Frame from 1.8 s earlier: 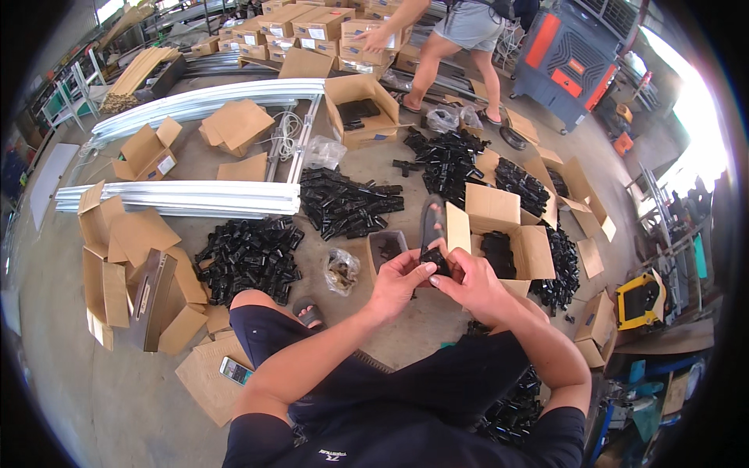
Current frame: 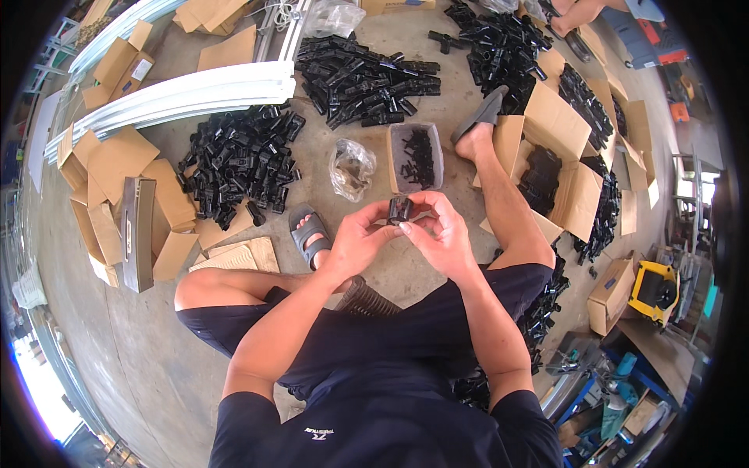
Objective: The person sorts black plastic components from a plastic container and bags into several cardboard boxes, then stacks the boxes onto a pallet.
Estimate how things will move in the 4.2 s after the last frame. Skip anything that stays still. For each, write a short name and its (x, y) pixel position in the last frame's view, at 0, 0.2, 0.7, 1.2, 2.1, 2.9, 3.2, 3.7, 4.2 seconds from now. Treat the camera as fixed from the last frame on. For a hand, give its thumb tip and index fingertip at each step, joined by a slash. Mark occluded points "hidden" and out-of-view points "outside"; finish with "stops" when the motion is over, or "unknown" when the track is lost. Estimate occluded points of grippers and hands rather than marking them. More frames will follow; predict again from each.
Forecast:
black pipe clamp joint: (400, 209) (407, 214) (409, 220) (384, 198) (385, 203) (387, 213) (385, 216) (382, 220) (373, 191)
left hand: (400, 229)/(402, 207) (400, 233)/(404, 212) (403, 238)/(405, 214) (388, 218)/(386, 200) (377, 220)/(378, 181) (377, 227)/(383, 185) (377, 226)/(386, 187) (377, 226)/(381, 188) (367, 203)/(362, 194)
right hand: (405, 226)/(410, 198) (406, 232)/(409, 201) (407, 234)/(411, 205) (453, 167)/(454, 174) (430, 168)/(430, 161) (392, 218)/(391, 214) (392, 225)/(390, 219) (388, 223)/(383, 213) (433, 150)/(437, 150)

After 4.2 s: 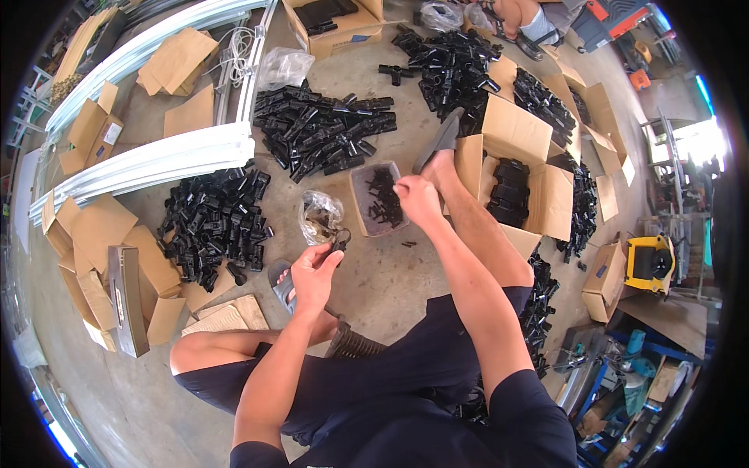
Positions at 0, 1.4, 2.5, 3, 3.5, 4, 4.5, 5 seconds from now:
black pipe clamp joint: (339, 241) (319, 233) (344, 241) (340, 238) (341, 242) stops
left hand: (335, 254)/(330, 245) (310, 236)/(309, 233) (336, 251)/(335, 244) (333, 248)/(332, 240) (334, 253)/(332, 243) stops
right hand: (393, 189)/(397, 187) (336, 215)/(333, 211) (361, 243)/(359, 236) (356, 244)/(355, 236) (356, 249)/(354, 242) (349, 249)/(359, 248) stops

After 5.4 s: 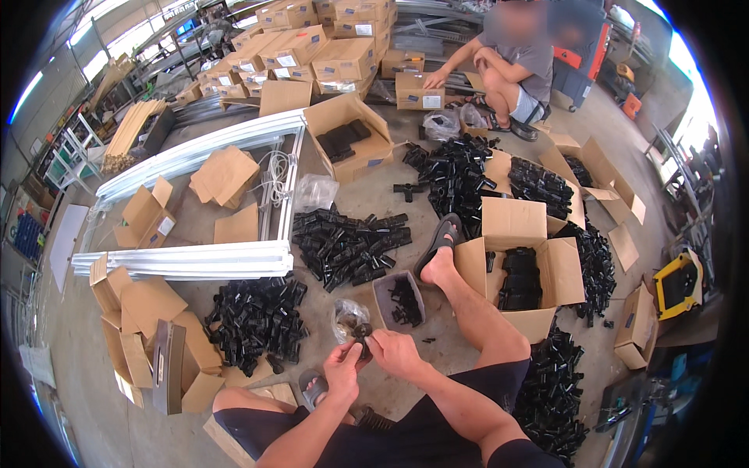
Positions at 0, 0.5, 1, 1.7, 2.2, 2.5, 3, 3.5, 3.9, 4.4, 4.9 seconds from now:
black pipe clamp joint: hidden hidden hidden hidden hidden hidden hidden hidden (502, 265) (409, 342) (372, 357)
left hand: (355, 346)/(355, 341) (356, 346)/(356, 341) (361, 344)/(361, 339) (365, 343)/(366, 340) (352, 342)/(354, 342) (334, 344)/(340, 342) (395, 369)/(401, 372) (388, 367)/(392, 368) (400, 365)/(403, 365) (397, 345)/(407, 334) (373, 355)/(377, 348)
right hand: (367, 342)/(374, 340) (368, 343)/(376, 339) (375, 338)/(381, 338) (375, 337)/(381, 336) (373, 344)/(384, 349) (392, 335)/(394, 331) (499, 260)/(501, 262) (488, 268)/(493, 265) (500, 272)/(503, 274) (421, 336)/(413, 346) (381, 353)/(377, 350)

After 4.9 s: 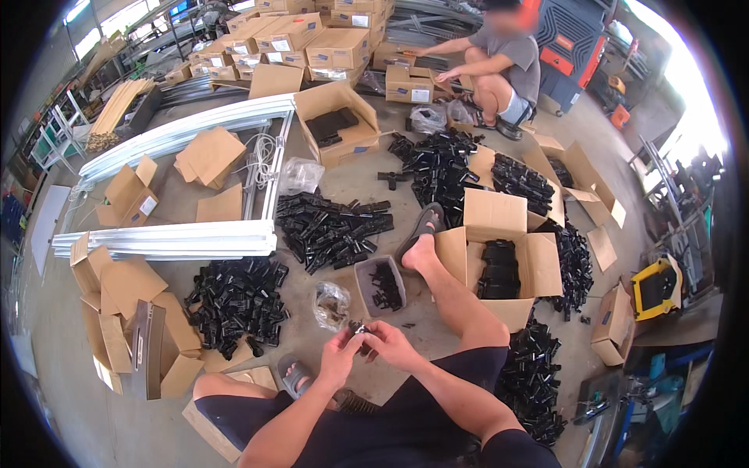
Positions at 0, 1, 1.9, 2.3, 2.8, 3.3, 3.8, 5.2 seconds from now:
black pipe clamp joint: (362, 338) (367, 324) (378, 323) (369, 328) (370, 333) (372, 335) stops
left hand: (363, 335)/(367, 329) (357, 334)/(365, 330) (355, 326)/(363, 323) (366, 332)/(368, 326) (376, 339)/(373, 327) stops
right hand: (371, 335)/(367, 332) (368, 337)/(368, 322) (386, 324)/(377, 313) (374, 334)/(371, 317) stops

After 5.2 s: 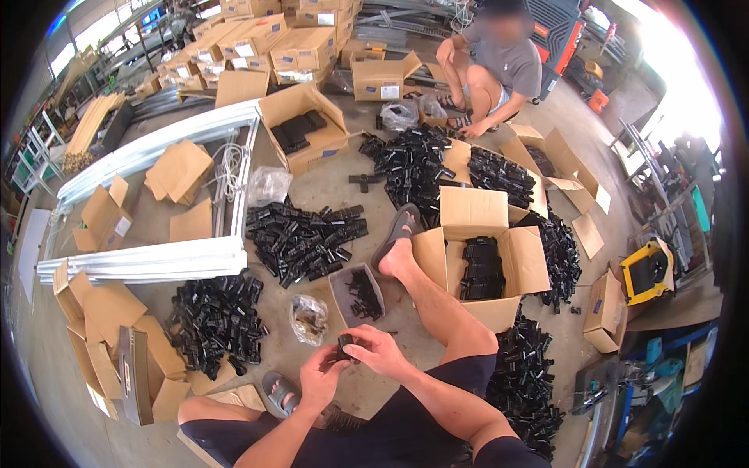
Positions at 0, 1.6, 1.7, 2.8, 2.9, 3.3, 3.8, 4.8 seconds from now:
black pipe clamp joint: (345, 347) (329, 337) (329, 338) (347, 331) (347, 333) (345, 342) (271, 315) (276, 321)
left hand: (347, 362)/(341, 346) (329, 351)/(312, 322) (328, 351)/(313, 321) (338, 361)/(338, 331) (339, 361)/(341, 331) (340, 359)/(337, 331) (272, 324)/(265, 310) (275, 335)/(272, 326)
right hand: (347, 348)/(343, 336) (399, 324)/(399, 322) (398, 323)/(399, 321) (350, 349)/(348, 344) (353, 350)/(349, 345) (351, 348)/(344, 339) (335, 325)/(335, 319) (311, 328)/(312, 323)

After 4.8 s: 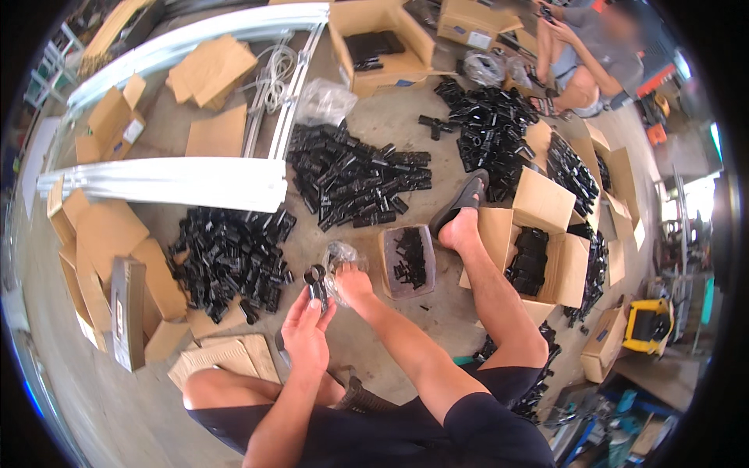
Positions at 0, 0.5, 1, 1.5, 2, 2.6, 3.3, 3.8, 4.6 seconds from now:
black pipe clamp joint: (317, 284) (311, 283) (329, 284) (376, 301) (381, 303) (390, 305) stops
left hand: (314, 303)/(310, 288) (309, 302)/(305, 286) (320, 303)/(320, 284) (366, 321)/(368, 298) (371, 322)/(372, 302) stops
right hand: (340, 279)/(342, 274) (343, 284)/(346, 279) (359, 281)/(356, 272) (397, 315)/(397, 307) (397, 316)/(398, 310) (401, 317)/(408, 315) (399, 320)/(407, 320) stops

